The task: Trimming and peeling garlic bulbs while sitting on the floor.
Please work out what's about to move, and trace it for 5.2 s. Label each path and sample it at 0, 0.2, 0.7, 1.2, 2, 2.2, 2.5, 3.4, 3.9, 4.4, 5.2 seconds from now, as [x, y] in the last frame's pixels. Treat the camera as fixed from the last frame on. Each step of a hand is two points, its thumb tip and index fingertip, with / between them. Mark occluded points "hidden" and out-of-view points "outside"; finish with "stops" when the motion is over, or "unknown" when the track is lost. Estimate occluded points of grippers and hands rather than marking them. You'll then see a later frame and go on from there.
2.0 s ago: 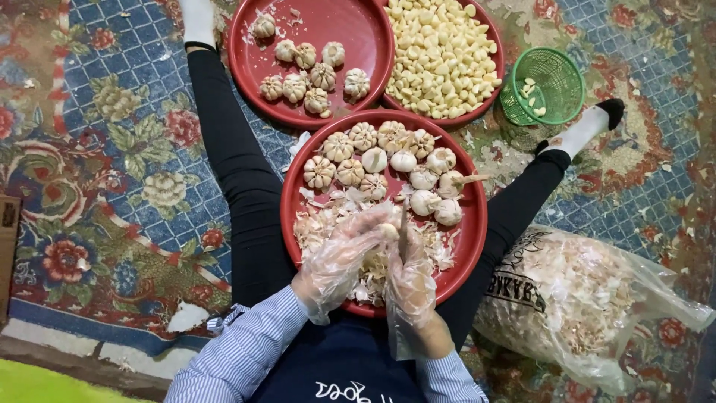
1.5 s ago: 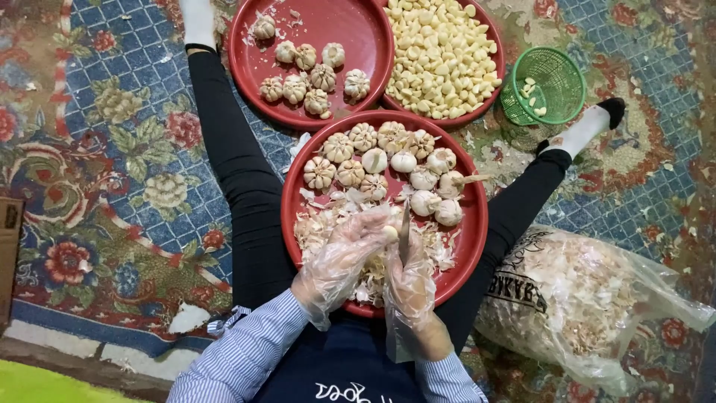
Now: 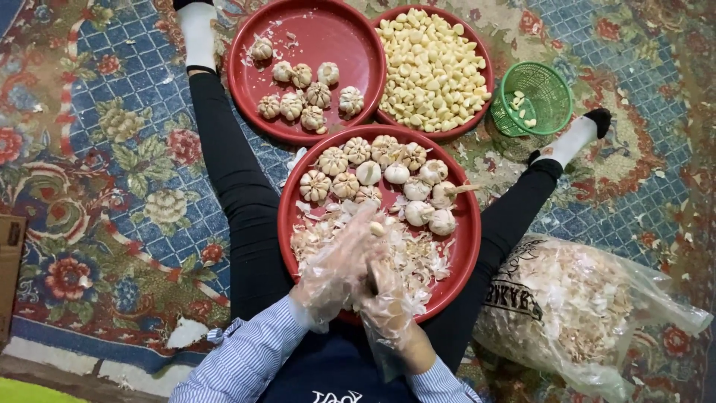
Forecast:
small kitchen knife: [370, 275] [400, 255] [391, 251] [393, 256] [429, 251] [429, 258] [426, 244] [411, 249] [412, 246] stops
garlic clove: [377, 228] [375, 229] [381, 238] [381, 238] [362, 221] [371, 210] [378, 206] hidden hidden hidden hidden
left hand: [368, 236]/[376, 209] [367, 241]/[376, 208] [380, 250]/[383, 220] [381, 249]/[379, 232] [369, 223]/[369, 215] [379, 212]/[377, 205] [380, 210]/[380, 203] [418, 97]/[418, 76] [366, 175]/[365, 182] [396, 215]/[395, 217] [393, 236]/[396, 233]
right hand: [346, 284]/[358, 261] [377, 255]/[381, 237] [373, 263]/[384, 227] [369, 264]/[387, 223] [416, 245]/[428, 235] [422, 251]/[433, 224] [417, 253]/[433, 230] [410, 255]/[412, 233] [409, 253]/[419, 238] [417, 254]/[426, 237] [408, 254]/[405, 239]

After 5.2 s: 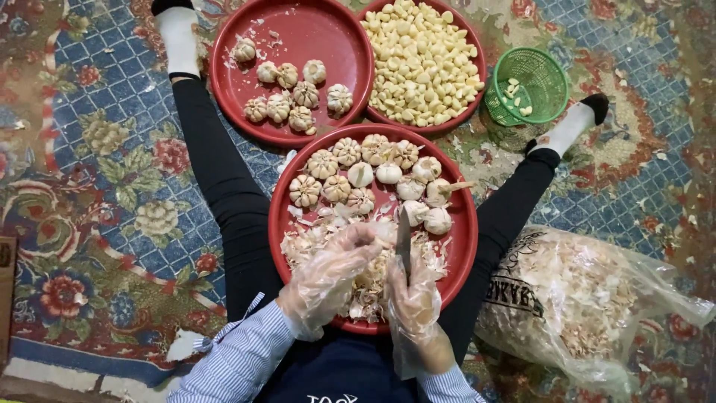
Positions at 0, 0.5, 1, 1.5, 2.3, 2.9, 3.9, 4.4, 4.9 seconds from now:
garlic clove: [383, 245] [382, 253] [385, 253] [385, 260] [383, 258] [382, 257] [376, 254] [375, 255] [368, 246]
left hand: [377, 247]/[382, 242] [373, 276]/[385, 253] [383, 267]/[384, 251] [373, 283]/[383, 263] [375, 281]/[384, 261] [372, 263]/[374, 254] [372, 261]/[378, 255] [369, 259]/[371, 250] [381, 255]/[380, 235]
right hand: [395, 262]/[391, 248] [389, 279]/[388, 239] [385, 271]/[389, 232] [388, 279]/[390, 238] [385, 275]/[387, 237] [391, 273]/[391, 249] [382, 278]/[378, 245] [385, 279]/[383, 248] [386, 274]/[389, 244]

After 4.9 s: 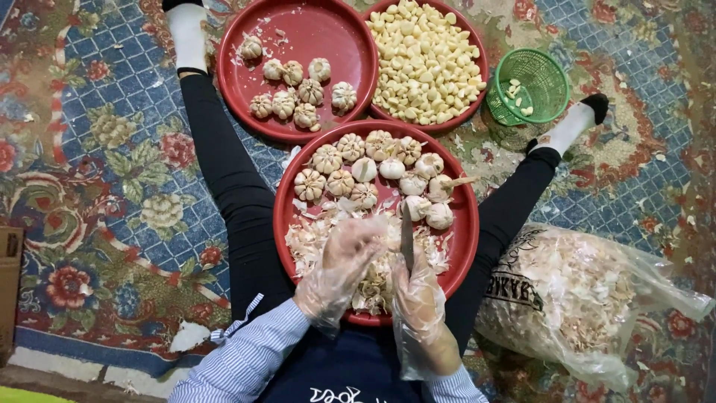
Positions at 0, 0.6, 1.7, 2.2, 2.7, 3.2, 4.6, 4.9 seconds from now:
small kitchen knife: [407, 249] [409, 251] [386, 249] [397, 251] [400, 252] [405, 248] [403, 248] [390, 250]
garlic clove: [377, 238] [383, 242] [378, 252] [376, 248] [375, 237] [392, 245] [386, 244] [379, 247]
left hand: [389, 247]/[388, 228] [376, 251]/[387, 246] [376, 258]/[382, 250] [375, 251]/[385, 244] [367, 227]/[383, 220] [386, 257]/[391, 228] [380, 248]/[397, 237] [369, 262]/[386, 246]
right hand: [393, 269]/[395, 239] [391, 263]/[405, 245] [385, 267]/[380, 224] [385, 266]/[386, 243] [414, 273]/[404, 239] [395, 263]/[390, 217] [392, 262]/[390, 237] [387, 266]/[380, 235]

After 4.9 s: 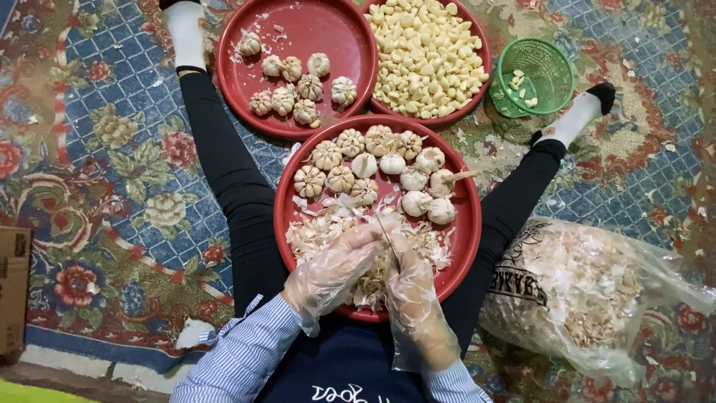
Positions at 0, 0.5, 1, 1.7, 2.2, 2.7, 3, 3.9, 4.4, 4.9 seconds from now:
left hand: [370, 258]/[387, 242] [391, 248]/[393, 229] [383, 248]/[389, 236] [384, 248]/[384, 231] [378, 245]/[384, 234] [374, 244]/[386, 239] [368, 263]/[382, 243] [376, 248]/[386, 231] [384, 249]/[390, 241] [381, 248]/[381, 229]
right hand: [388, 262]/[380, 231] [389, 255]/[387, 226] [397, 272]/[397, 216] [377, 251]/[381, 220] [387, 259]/[385, 220] [385, 255]/[384, 210] [390, 256]/[387, 222] [389, 258]/[383, 239] [389, 259]/[390, 231] [391, 258]/[386, 235]

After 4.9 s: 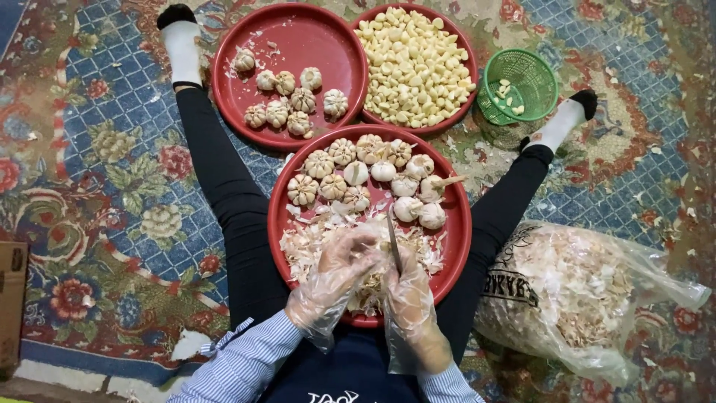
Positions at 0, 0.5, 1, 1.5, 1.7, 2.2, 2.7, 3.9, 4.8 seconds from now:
garlic clove: [383, 245] [379, 251] [379, 263] [385, 257] [382, 259] [384, 255] [378, 245] [368, 236] [368, 242]
left hand: [377, 260]/[376, 242] [375, 259]/[383, 247] [375, 271]/[385, 255] [380, 268]/[386, 259] [378, 267]/[385, 256] [381, 268]/[387, 259] [377, 248]/[384, 240] [368, 236]/[379, 231] [363, 243]/[368, 239]
right hand: [387, 271]/[382, 248] [388, 273]/[388, 237] [390, 284]/[377, 234] [387, 274]/[382, 238] [386, 275]/[379, 248] [390, 275]/[377, 247] [385, 261]/[391, 235] [368, 274]/[376, 242] [376, 257]/[375, 253]

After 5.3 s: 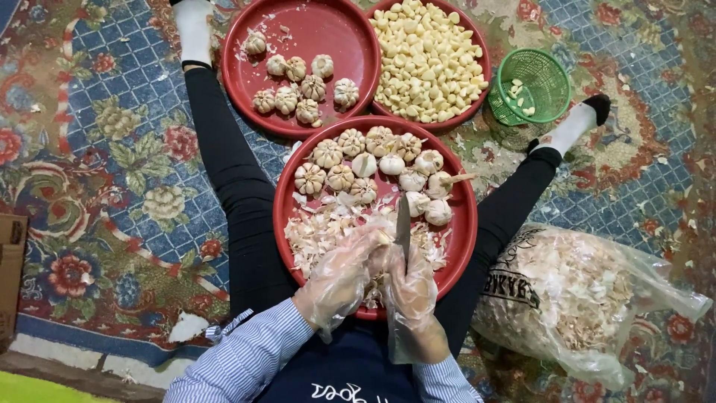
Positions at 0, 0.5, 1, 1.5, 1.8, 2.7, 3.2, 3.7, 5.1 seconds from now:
small kitchen knife: [404, 241] [398, 240] [416, 236] [385, 241] [396, 247] [388, 256] [387, 246] [403, 252] [416, 254]
garlic clove: [383, 238] [380, 237] [379, 239] [377, 234] [376, 239] [377, 254] [377, 252] [382, 250] hidden
left hand: [376, 255]/[382, 234] [377, 251]/[382, 231] [373, 242]/[381, 223] [374, 248]/[375, 224] [370, 253]/[372, 225] [376, 263]/[376, 226] [375, 260]/[374, 219] [375, 258]/[379, 245] [351, 199]/[392, 143]
right hand: [388, 258]/[390, 245] [379, 250]/[388, 236] [408, 254]/[415, 227] [379, 255]/[380, 221] [380, 254]/[386, 225] [383, 271]/[369, 245] [383, 267]/[371, 236] [392, 263]/[393, 258] [401, 264]/[413, 250]

